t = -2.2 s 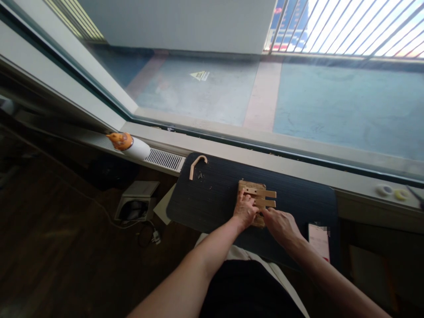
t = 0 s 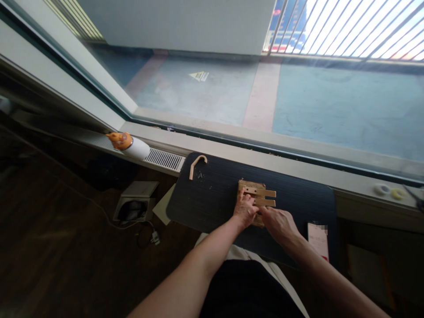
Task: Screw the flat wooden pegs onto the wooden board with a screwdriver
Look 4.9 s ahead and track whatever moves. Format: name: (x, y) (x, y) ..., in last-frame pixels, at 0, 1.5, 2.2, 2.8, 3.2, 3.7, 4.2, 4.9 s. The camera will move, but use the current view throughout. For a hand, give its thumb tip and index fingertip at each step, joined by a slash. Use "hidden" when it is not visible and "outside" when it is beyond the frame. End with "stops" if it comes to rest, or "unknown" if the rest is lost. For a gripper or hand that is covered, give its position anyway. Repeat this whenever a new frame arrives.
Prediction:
right hand: (266, 214)/(262, 216) (273, 219)/(265, 219) (266, 217)/(262, 217) (266, 218)/(260, 218) (267, 216)/(261, 215) (273, 222)/(271, 226) (272, 221)/(269, 221) (265, 216)/(260, 215)

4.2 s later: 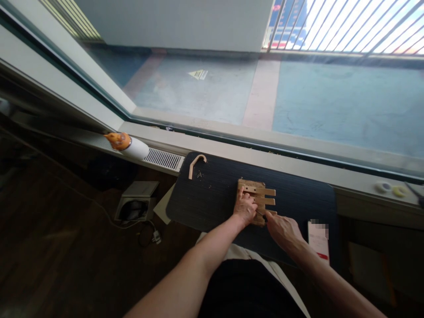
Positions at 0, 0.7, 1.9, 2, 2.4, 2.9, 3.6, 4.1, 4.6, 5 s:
left hand: (258, 211)/(256, 209) (257, 211)/(256, 209) (257, 210)/(256, 210) (257, 210)/(256, 209) (257, 210)/(257, 210) (258, 210)/(257, 210) (257, 209)/(257, 210) (257, 210)/(258, 210) (239, 202)/(236, 194) (242, 202)/(241, 202)
right hand: (272, 220)/(268, 220) (265, 215)/(260, 214) (262, 214)/(260, 216) (264, 215)/(259, 214) (265, 215)/(261, 216) (266, 216)/(260, 217) (265, 217)/(258, 217) (264, 215)/(258, 215) (266, 220)/(262, 220) (268, 216)/(264, 218)

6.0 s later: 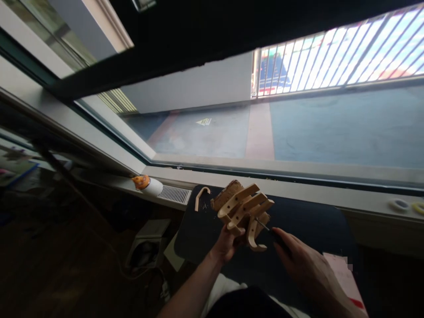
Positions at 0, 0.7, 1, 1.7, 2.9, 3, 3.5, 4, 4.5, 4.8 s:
wooden board with flat pegs: (242, 212) (254, 210) (253, 244) (257, 241) (248, 247) stops
thin black screwdriver: (274, 235) (294, 219) (287, 215) (298, 214) (248, 233) (248, 233) (246, 233) hidden hidden hidden
left hand: (245, 230)/(244, 220) (265, 251)/(261, 233) (224, 207)/(233, 213) (251, 232)/(249, 227) (237, 235)/(240, 232) (239, 236)/(240, 233) (243, 236)/(244, 234) (243, 234)/(245, 235) stops
right hand: (278, 245)/(271, 231) (278, 222)/(269, 226) (279, 232)/(277, 236) (289, 220)/(285, 222) (251, 235)/(251, 239) (251, 235)/(251, 239) (250, 235)/(250, 239) (249, 234)/(247, 237) (248, 234)/(244, 237) (243, 233)/(242, 236)

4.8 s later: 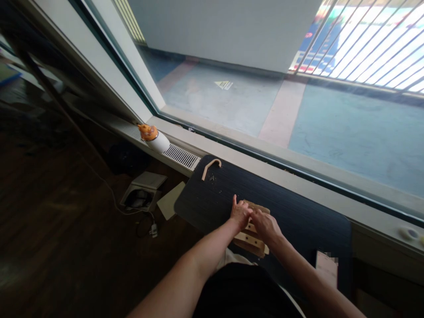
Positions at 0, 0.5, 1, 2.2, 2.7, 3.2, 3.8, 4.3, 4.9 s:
right hand: (255, 218)/(250, 219) (260, 214)/(256, 218) (264, 220)/(262, 227) (261, 220)/(255, 223) stops

